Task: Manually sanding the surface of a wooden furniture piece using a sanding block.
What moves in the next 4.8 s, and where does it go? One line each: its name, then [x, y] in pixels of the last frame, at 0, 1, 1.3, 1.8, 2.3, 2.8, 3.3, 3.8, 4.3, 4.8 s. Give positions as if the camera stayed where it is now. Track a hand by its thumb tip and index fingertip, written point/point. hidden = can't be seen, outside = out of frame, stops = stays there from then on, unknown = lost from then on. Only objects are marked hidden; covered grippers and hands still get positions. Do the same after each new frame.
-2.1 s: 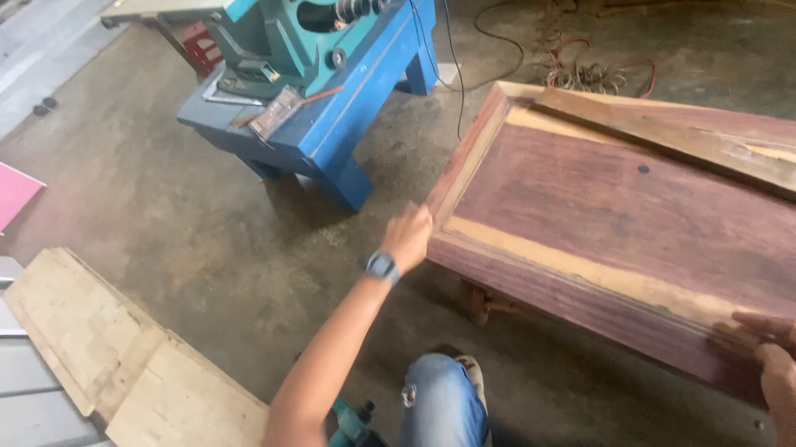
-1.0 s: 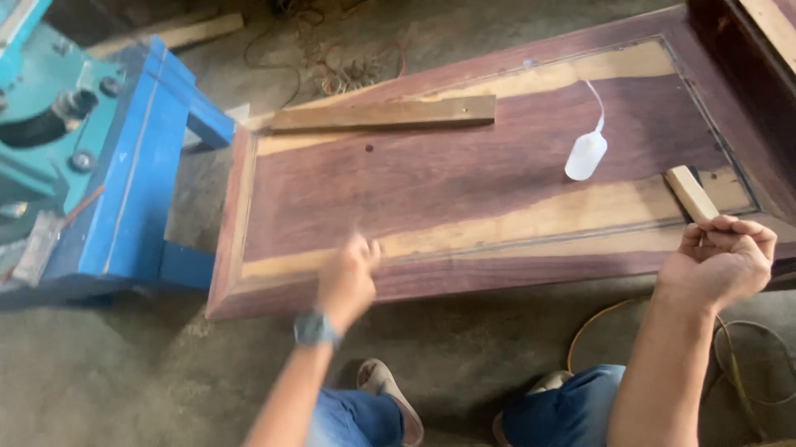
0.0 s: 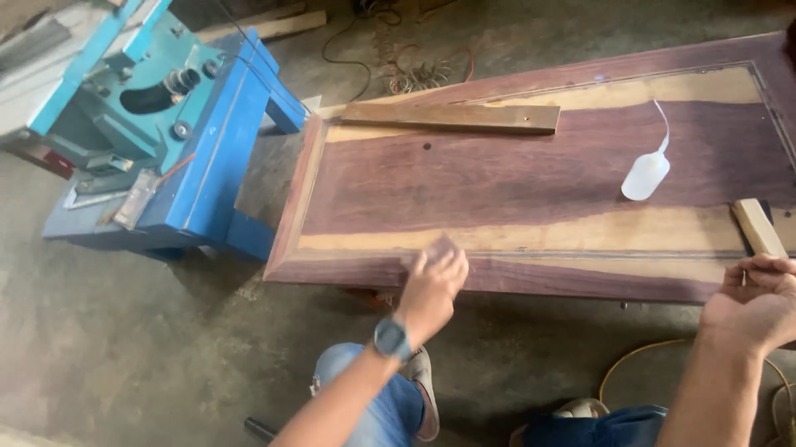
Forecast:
square brown sandpaper piece: [439, 252] [489, 219] [490, 220] [504, 219] [579, 240] [558, 234] [550, 248] [519, 249] [558, 261] [563, 257]
left hand: [443, 284]/[469, 261] [512, 243]/[521, 233] [501, 240]/[530, 230] [510, 244]/[541, 230] [608, 265]/[636, 244] [558, 263]/[603, 246] [549, 279]/[590, 264] [507, 271]/[548, 268] [550, 299]/[603, 284] [546, 297]/[602, 276]
right hand: [754, 279]/[777, 275] [731, 284]/[756, 271] [740, 288]/[768, 276] outside outside outside outside outside outside [584, 182]/[659, 142]

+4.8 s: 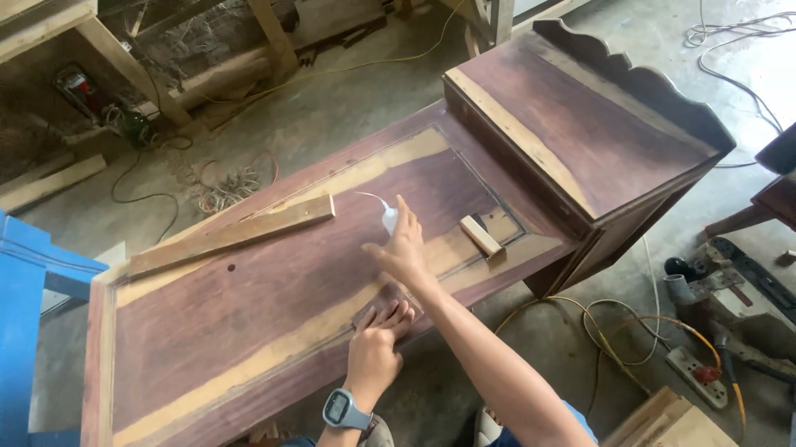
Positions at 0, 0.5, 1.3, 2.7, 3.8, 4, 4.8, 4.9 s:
square brown sandpaper piece: [388, 307] [395, 298] [389, 283] [385, 290] stops
small wooden sanding block: [480, 236] [480, 236] [521, 229] [504, 206] [496, 212] [495, 195] [489, 203] [484, 189]
white plastic glue bottle: [392, 220] [378, 223] stops
left hand: [385, 351]/[415, 311] [397, 332]/[422, 296] [401, 312]/[405, 279] [449, 336]/[463, 330] [440, 346]/[405, 284] [429, 344]/[406, 283] [423, 369]/[416, 291] [427, 377]/[428, 303]
right hand: [365, 246]/[399, 196] [374, 244]/[398, 190] [500, 219]/[519, 204] [513, 210]/[493, 190] [503, 216]/[485, 198] [508, 205]/[485, 179] [488, 208]/[478, 191] [500, 196]/[472, 178]

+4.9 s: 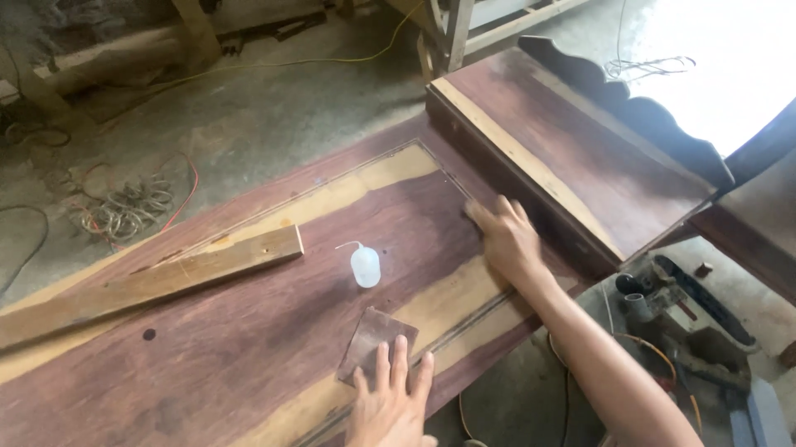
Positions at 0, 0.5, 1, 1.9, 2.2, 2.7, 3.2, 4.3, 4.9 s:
square brown sandpaper piece: [377, 346] [406, 301] stops
small wooden sanding block: [480, 217] [478, 212] [485, 217] [491, 217] [493, 219] [516, 244] [532, 262] [510, 243] [541, 259]
left hand: outside/[428, 355] [462, 346]/[455, 292] [454, 344]/[446, 294] [447, 341]/[447, 299] [447, 337]/[447, 299] [443, 335]/[445, 296] [442, 328]/[444, 290] [437, 320]/[439, 283] [438, 319]/[440, 283]
right hand: [500, 226]/[467, 205] [498, 230]/[468, 195] [508, 232]/[477, 203] [515, 236]/[481, 204] [521, 234]/[484, 204] [535, 263]/[506, 228] [538, 284]/[526, 253] [519, 255]/[505, 225] [538, 264]/[543, 254]

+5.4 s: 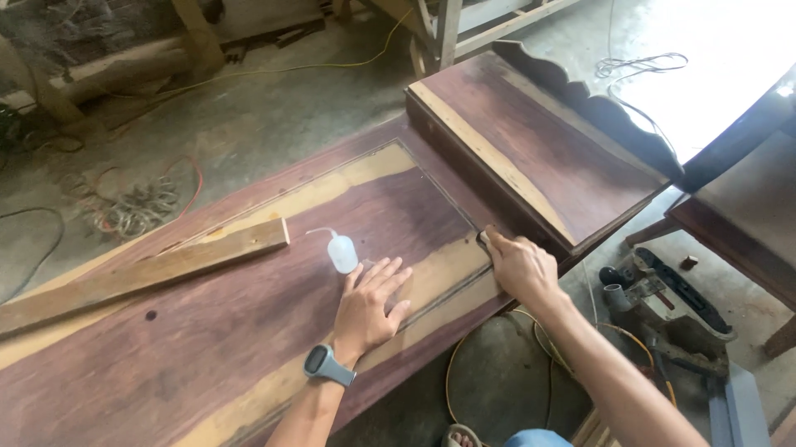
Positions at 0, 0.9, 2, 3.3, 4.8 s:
small wooden sanding block: [490, 243] [495, 246] [476, 222] [472, 214] [468, 218]
right hand: [488, 249]/[485, 235] [498, 258]/[489, 231] [472, 232]/[487, 222] [473, 222]/[481, 211] [474, 227]/[476, 217]

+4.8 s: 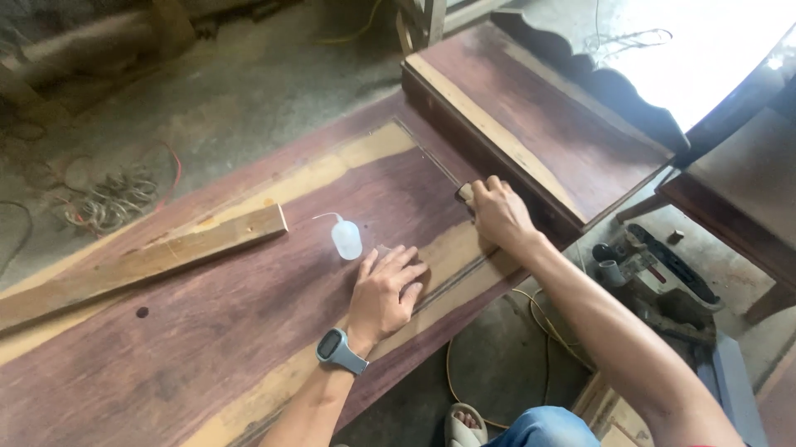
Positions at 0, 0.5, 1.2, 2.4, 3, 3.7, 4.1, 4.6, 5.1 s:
square brown sandpaper piece: [387, 263] [387, 263] [387, 263] [387, 263] [387, 263] [387, 263] [393, 277] [468, 282] [505, 231]
small wooden sanding block: [470, 199] [474, 198] [478, 243] [451, 213] [438, 186] [289, 324] stops
left hand: [419, 286]/[428, 268] [421, 288]/[430, 268] [428, 289]/[434, 261] [444, 224]/[452, 213] [432, 194]/[439, 181] [290, 329]/[288, 309] [397, 297]/[379, 262] [452, 282]/[451, 271] [405, 264]/[410, 251]
right hand: [476, 208]/[478, 197] [475, 206]/[482, 195] [477, 258]/[485, 239] [545, 270]/[559, 236] [551, 270]/[564, 242] [547, 271]/[550, 249] [529, 270]/[530, 248] [444, 339]/[450, 263] [496, 255]/[482, 220]

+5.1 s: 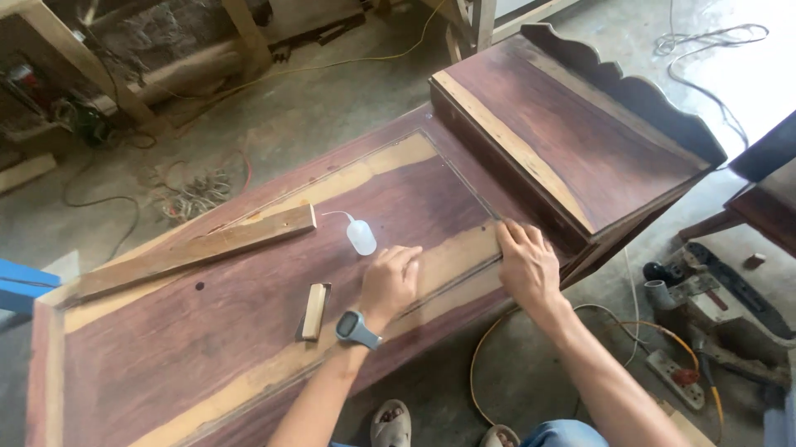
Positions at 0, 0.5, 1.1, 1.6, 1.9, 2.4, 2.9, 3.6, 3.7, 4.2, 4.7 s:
square brown sandpaper piece: [515, 236] [502, 218] [506, 221] [497, 215] [493, 209] [487, 208] [461, 188] [527, 253] [549, 267] [552, 273] [518, 259]
right hand: [510, 259]/[497, 225] [499, 240]/[490, 215] [506, 245]/[501, 225] [510, 239]/[494, 215] [489, 227]/[489, 204] [490, 229]/[483, 195] [456, 202]/[481, 163] [533, 268]/[528, 246] [558, 280]/[548, 269] [554, 299]/[557, 261] [518, 281]/[522, 247]

